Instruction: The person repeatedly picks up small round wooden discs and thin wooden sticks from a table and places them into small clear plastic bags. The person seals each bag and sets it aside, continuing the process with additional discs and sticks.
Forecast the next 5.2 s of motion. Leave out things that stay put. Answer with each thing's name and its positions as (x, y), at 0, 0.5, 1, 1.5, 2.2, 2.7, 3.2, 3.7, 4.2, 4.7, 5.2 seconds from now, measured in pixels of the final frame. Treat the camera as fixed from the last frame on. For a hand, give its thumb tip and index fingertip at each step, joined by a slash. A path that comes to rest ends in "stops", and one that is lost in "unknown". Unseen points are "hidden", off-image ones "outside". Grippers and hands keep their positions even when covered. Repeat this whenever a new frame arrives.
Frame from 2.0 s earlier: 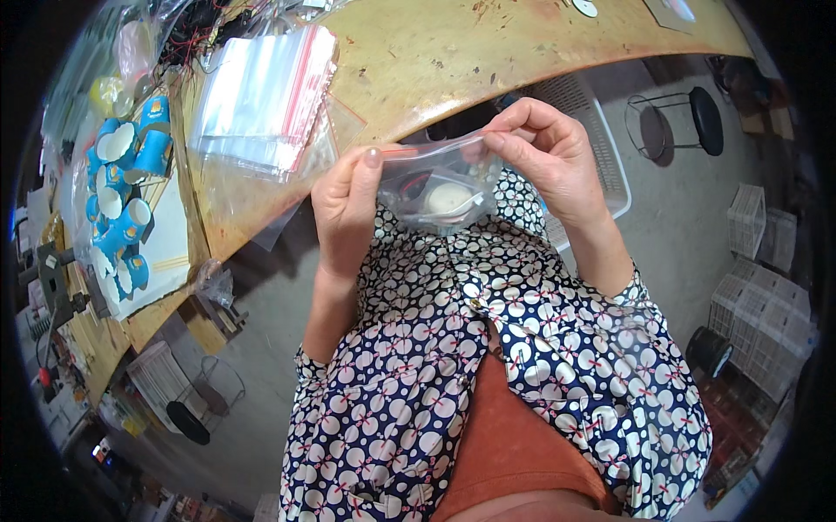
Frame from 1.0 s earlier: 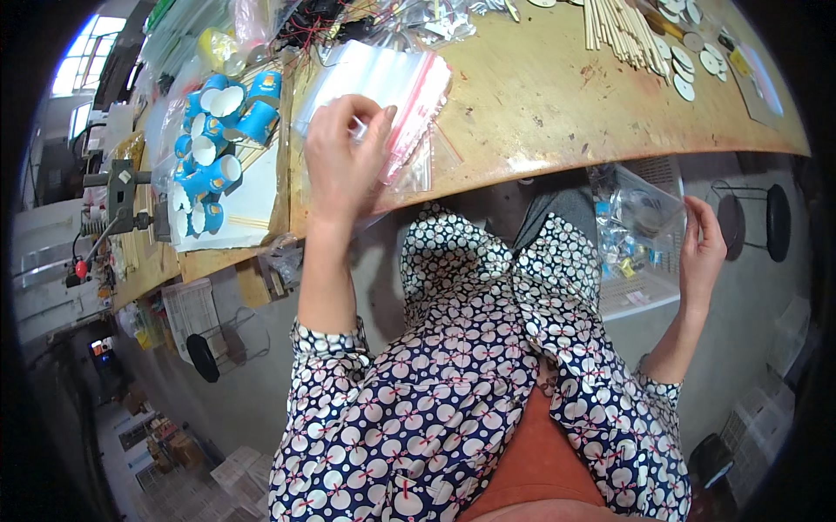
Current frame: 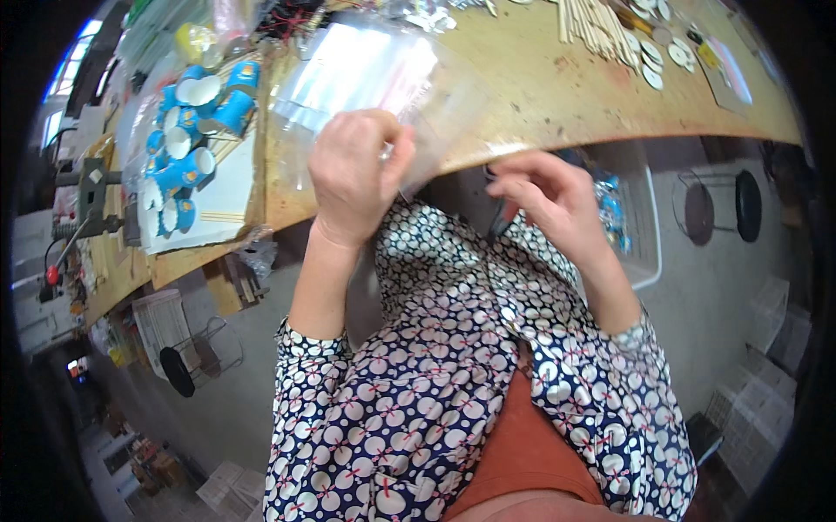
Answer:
clear zip bag: (418, 124) (461, 158) (465, 158) (450, 174) (446, 237) (453, 203) (464, 210) (477, 219) (476, 219) (474, 192) (478, 205)
blue paper cup: hidden hidden hidden hidden (173, 103) (415, 201) (465, 206) (486, 221) (485, 221) (483, 184) (482, 185)
black battery holder with wires: hidden hidden hidden hidden hidden hidden hidden hidden outside (440, 106) (474, 196)
left hand: (391, 126)/(384, 131) (444, 173)/(439, 173) (455, 174)/(452, 177) (462, 233)/(445, 234) (193, 120)/(191, 112) (399, 227)/(407, 223) (452, 243)/(462, 236) (383, 62)/(395, 50) outside (428, 131)/(432, 117) (460, 206)/(461, 179)
right hand: (502, 184)/(496, 178) (486, 198)/(476, 208) (485, 183)/(488, 209) (490, 224)/(489, 184) (492, 236)/(476, 227) (462, 242)/(451, 229) (456, 267)/(434, 229) (501, 246)/(499, 234) (501, 242)/(501, 232) (498, 221)/(507, 210) (491, 222)/(499, 213)

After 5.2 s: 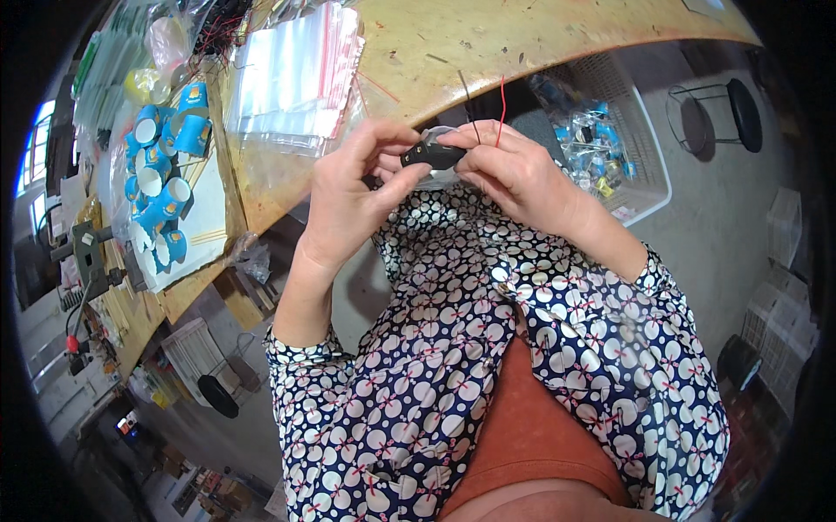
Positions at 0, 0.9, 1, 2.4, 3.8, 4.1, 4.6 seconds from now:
clear zip bag: (439, 163) (465, 165) (465, 162) (469, 143) (528, 106) (520, 115) (546, 103)
blue paper cup: (441, 141) (475, 156) (476, 153) hidden hidden hidden (573, 110)
black battery holder with wires: (434, 155) (472, 162) (473, 159) hidden hidden hidden hidden
small clear packet of parts: hidden outside outside (472, 151) hidden hidden hidden
left hand: (421, 169)/(415, 141) outside outside (459, 199)/(476, 158) (518, 36)/(515, 27) outside outside
right hand: (461, 178)/(466, 167) (499, 189)/(501, 179) (500, 187)/(503, 178) (494, 172)/(492, 157) (553, 141)/(557, 128) (544, 155)/(546, 144) (565, 140)/(571, 131)

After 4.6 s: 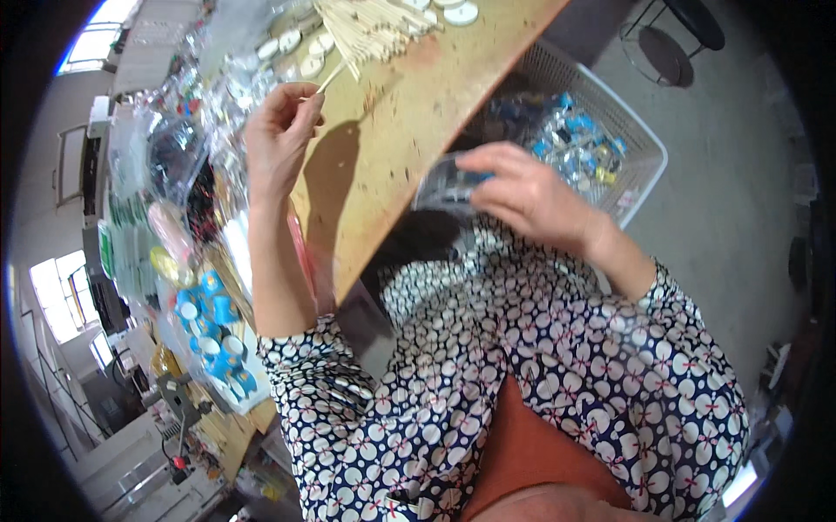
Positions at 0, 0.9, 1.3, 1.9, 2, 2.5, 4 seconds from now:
clear zip bag: (447, 187) (440, 207) (460, 180) (456, 182) (455, 178) (415, 224) (414, 266)
blue paper cup: (473, 177) hidden hidden hidden hidden (431, 210) (438, 275)
thin wooden sticks: (332, 76) (444, 215) (467, 174) (460, 177) (455, 173) (412, 217) (392, 274)
brown round wooden disc: hidden hidden outside outside (431, 59) hidden hidden
left hand: (319, 101)/(320, 100) (439, 221)/(440, 212) (408, 76)/(407, 59) outside (406, 59)/(399, 45) (396, 227)/(391, 202) (353, 268)/(392, 252)
right hand: (478, 208)/(480, 197) (468, 227)/(462, 220) (499, 206)/(500, 201) (494, 201)/(495, 198) (487, 199)/(489, 191) (442, 233)/(437, 224) (426, 216)/(421, 215)

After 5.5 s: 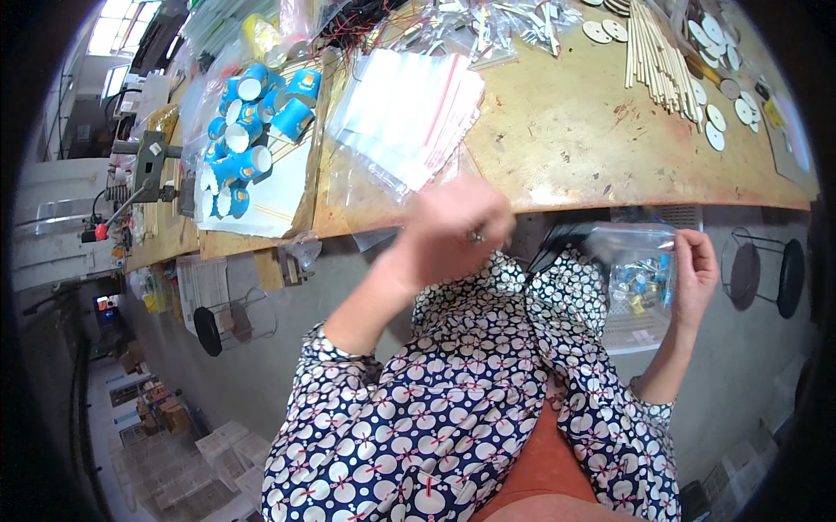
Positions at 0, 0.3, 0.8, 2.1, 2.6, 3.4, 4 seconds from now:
clear zip bag: (632, 261) (658, 248) hidden hidden hidden hidden hidden
clear zip bag: hidden (413, 111) (353, 74) (498, 181) (514, 166) (477, 212) (465, 281)
left hand: (496, 214)/(490, 211) (407, 102)/(389, 109) (349, 89)/(355, 91) (463, 176)/(453, 180) (516, 210)/(514, 202) (474, 261)/(458, 261) (306, 115)/(303, 122)
right hand: (678, 240)/(675, 237) (683, 252)/(689, 232) (599, 221)/(594, 215) (518, 190)/(513, 202) (521, 199)/(525, 217) (496, 260)/(496, 224) (504, 280)/(489, 273)

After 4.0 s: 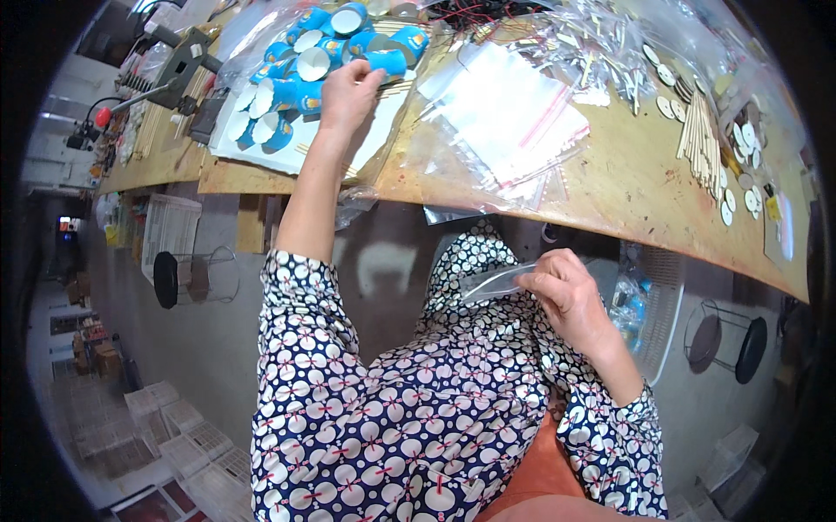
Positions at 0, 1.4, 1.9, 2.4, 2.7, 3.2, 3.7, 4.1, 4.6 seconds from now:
clear zip bag: (499, 283) (495, 254) (490, 243) (528, 245) (506, 253) (522, 261) (535, 268) (541, 264) (549, 266)
blue paper cup: (384, 65) (376, 46) (376, 46) hidden hidden hidden hidden hidden hidden
blue paper cup: (311, 97) (320, 108) (347, 121) stops
blue paper cup: hidden hidden (296, 78) (495, 231) (509, 240) (527, 252) (541, 262) (551, 262) (559, 267)
black battery holder with wires: hidden hidden hidden hidden hidden hidden hidden (476, 3) outside
left hand: (385, 72)/(377, 79) (306, 98)/(308, 91) (275, 91)/(276, 88) (466, 257)/(482, 250) (472, 269)/(485, 264) (520, 283)/(526, 279) (536, 220)/(542, 219) (474, 5)/outside outside
right hand: (535, 291)/(526, 280) (526, 267)/(527, 260) (520, 264)/(521, 254) (523, 276)/(521, 266) (505, 290)/(500, 247) (528, 292)/(523, 253) (550, 292)/(553, 284) (552, 297)/(556, 291) (560, 291)/(564, 275)

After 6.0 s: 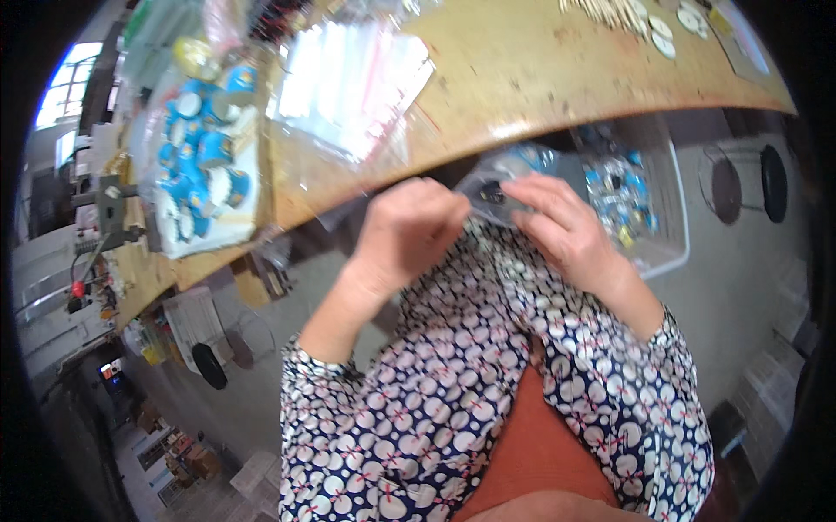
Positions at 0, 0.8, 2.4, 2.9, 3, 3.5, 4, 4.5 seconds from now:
clear zip bag: (494, 185) (515, 197) (508, 179) (539, 192) (547, 178) (585, 165) (594, 155) (603, 156)
blue paper cup: (503, 183) (531, 196) (522, 174) hidden hidden hidden hidden hidden
black battery holder with wires: (490, 192) (528, 201) hidden hidden hidden hidden hidden hidden
small clear packet of parts: hidden (367, 14) (505, 174) (539, 203) (554, 191) (586, 178) (592, 168) hidden
pale round wooden disc: outside outside outside outside outside outside (606, 164) (610, 171)
left hand: (456, 212)/(456, 207) (369, 1)/(364, 4) (485, 207)/(505, 165) (516, 218)/(524, 197) (545, 123)/(542, 111) outside outside outside
right hand: (526, 225)/(526, 213) (541, 227)/(546, 221) (518, 208)/(517, 193) (554, 213)/(559, 205) (567, 211)/(573, 203) (602, 197)/(607, 193) (611, 195)/(616, 188) (618, 196)/(623, 190)

